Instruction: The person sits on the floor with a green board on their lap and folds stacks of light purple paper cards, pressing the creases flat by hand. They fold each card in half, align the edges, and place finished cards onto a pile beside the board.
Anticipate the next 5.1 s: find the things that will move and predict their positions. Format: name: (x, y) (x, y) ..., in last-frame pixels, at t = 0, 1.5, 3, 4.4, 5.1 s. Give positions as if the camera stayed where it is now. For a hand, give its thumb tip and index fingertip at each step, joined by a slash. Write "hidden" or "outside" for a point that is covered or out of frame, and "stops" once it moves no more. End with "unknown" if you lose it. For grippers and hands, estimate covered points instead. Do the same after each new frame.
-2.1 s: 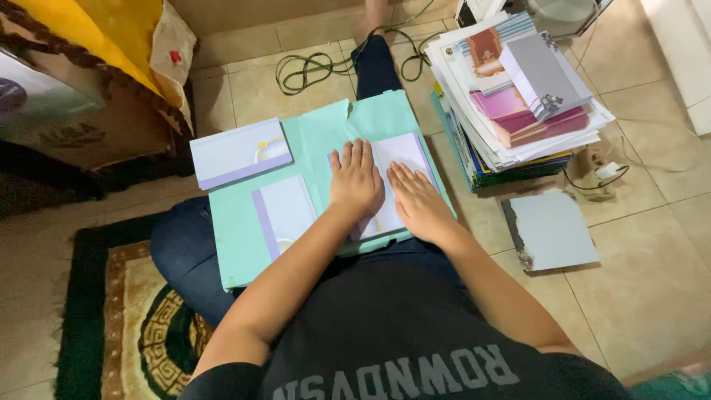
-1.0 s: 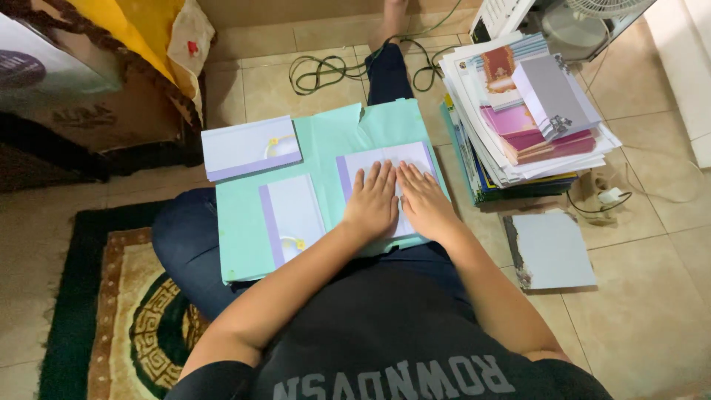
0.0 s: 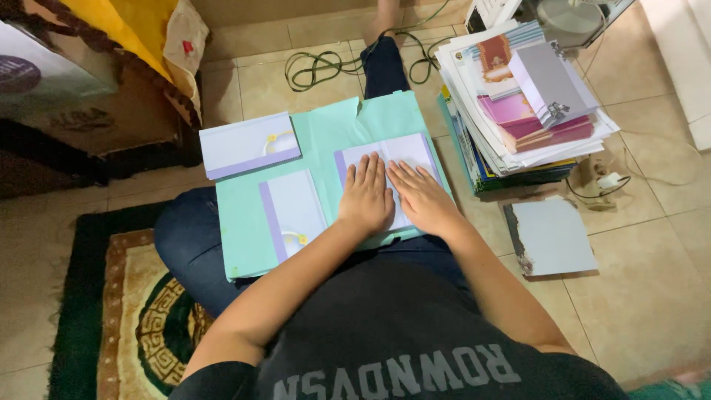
light purple paper card: (363, 191) (285, 216) stops
light purple paper card: hidden (388, 185) (378, 182) (368, 191) (368, 191)
left hand: (390, 191)/(380, 163) (309, 263)/(323, 243) (367, 179)/(351, 138) (381, 175)/(375, 149) (382, 176)/(375, 149)
right hand: (402, 196)/(386, 171) (414, 168)/(410, 149) (402, 190)/(388, 172) (396, 179)/(380, 152) (395, 176)/(382, 150)

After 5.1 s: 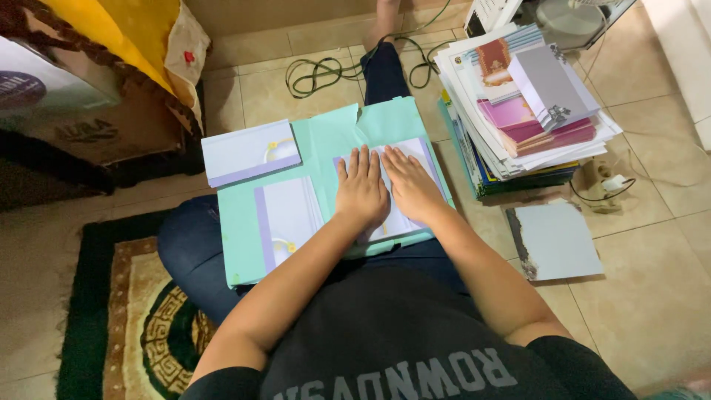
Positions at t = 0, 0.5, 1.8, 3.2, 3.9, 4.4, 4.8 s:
right hand: (395, 182)/(381, 156) (400, 198)/(384, 173) (406, 211)/(393, 185) (405, 211)/(387, 186) (405, 208)/(392, 182) (399, 195)/(389, 169) (399, 194)/(390, 167)

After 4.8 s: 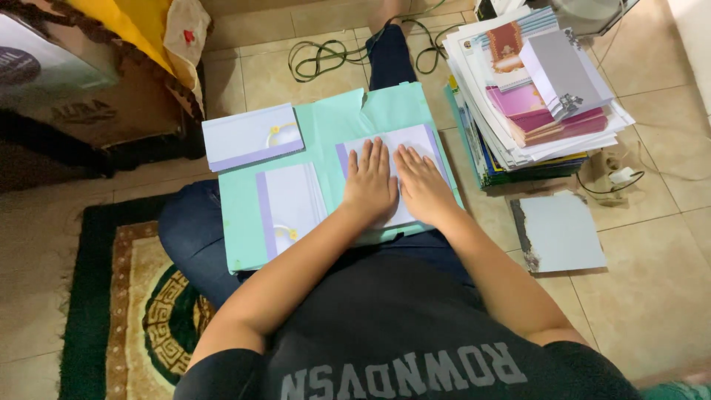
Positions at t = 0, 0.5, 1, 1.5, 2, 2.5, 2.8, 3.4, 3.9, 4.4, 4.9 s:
light purple paper card: (367, 186) (367, 182) (365, 181) (368, 181) (283, 207) (283, 200) stops
light purple paper card: hidden hidden hidden hidden (396, 176) (397, 175) (397, 176) (390, 176) (380, 177) (373, 181) (365, 181)
left hand: (393, 180)/(386, 150) (397, 199)/(387, 166) (394, 208)/(401, 176) (384, 228)/(406, 207) (310, 246)/(326, 228) (406, 194)/(416, 176) (397, 167)/(403, 169) (401, 166)/(401, 173) (382, 177)/(378, 143) (371, 165)/(376, 146) (385, 171)/(381, 141)
right hand: (403, 182)/(394, 154) (407, 195)/(396, 167) (394, 157)/(380, 134) (392, 150)/(391, 133) (427, 182)/(439, 164) (424, 194)/(450, 176) (433, 191)/(453, 178) (404, 207)/(408, 182) (405, 189)/(395, 167) (408, 199)/(395, 168) (412, 197)/(390, 175)

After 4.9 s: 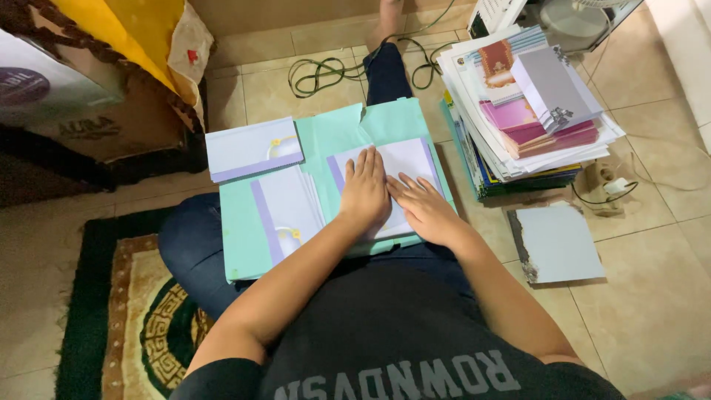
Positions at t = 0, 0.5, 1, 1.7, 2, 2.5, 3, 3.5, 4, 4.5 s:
left hand: (382, 184)/(377, 155) (375, 180)/(363, 152) (373, 179)/(363, 152) (376, 177)/(372, 150) (380, 170)/(375, 146) (379, 182)/(372, 154) (376, 179)/(373, 153) (380, 187)/(373, 159) (376, 165)/(370, 141) (372, 162)/(363, 140)
right hand: (408, 210)/(386, 188) (408, 212)/(385, 187) (393, 196)/(377, 167) (394, 191)/(380, 164) (402, 206)/(388, 182) (400, 205)/(382, 182) (392, 188)/(377, 162) (395, 194)/(379, 169) (405, 215)/(391, 189) (394, 192)/(381, 167)

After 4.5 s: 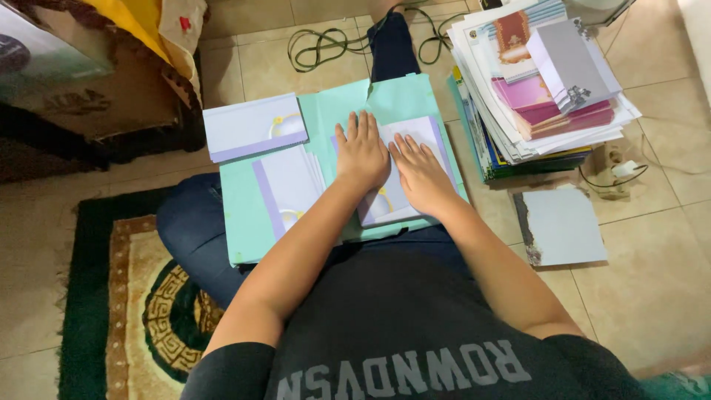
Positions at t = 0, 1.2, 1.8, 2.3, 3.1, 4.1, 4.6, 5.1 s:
light purple paper card: (367, 180) (377, 144) (313, 199) (293, 204) stops
left hand: (380, 141)/(370, 117) (405, 152)/(352, 109) (299, 193)/(269, 157) (282, 206)/(276, 187) (306, 215)/(290, 191) (398, 174)/(400, 155) (410, 185)/(399, 147) (417, 185)/(402, 148)
right hand: (401, 173)/(389, 146) (404, 180)/(404, 186) (397, 173)/(389, 183) (405, 169)/(403, 175) (399, 175)/(399, 179) (409, 176)/(400, 172) (428, 181)/(452, 162) (428, 181)/(451, 162)

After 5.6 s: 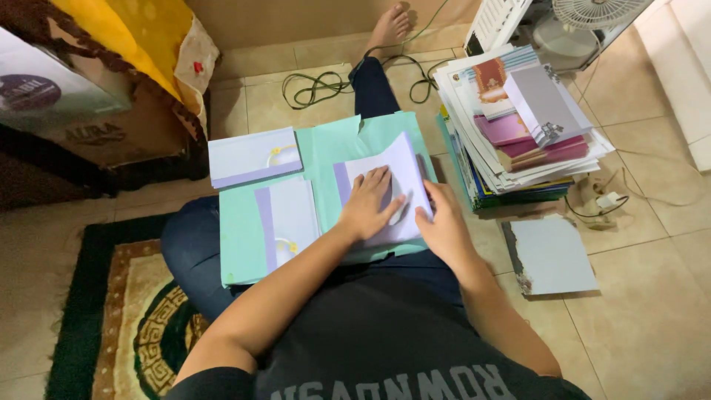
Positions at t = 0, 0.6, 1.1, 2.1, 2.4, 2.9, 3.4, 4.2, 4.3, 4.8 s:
light purple paper card: (389, 197) (388, 201) (384, 197) (383, 199) (371, 200) (366, 206) stops
left hand: (404, 199)/(390, 173) (391, 190)/(385, 176) (394, 193)/(385, 175) (394, 192)/(388, 176) (363, 187)/(353, 154) (379, 183)/(378, 157) (375, 182)/(372, 157) stops
right hand: (419, 210)/(425, 180) (404, 221)/(417, 183) (405, 218)/(405, 195) (412, 214)/(408, 200) (388, 217)/(385, 192) (402, 230)/(387, 204) (388, 196)/(377, 169) (386, 190)/(376, 166) (390, 205)/(377, 182) (388, 188)/(374, 162)

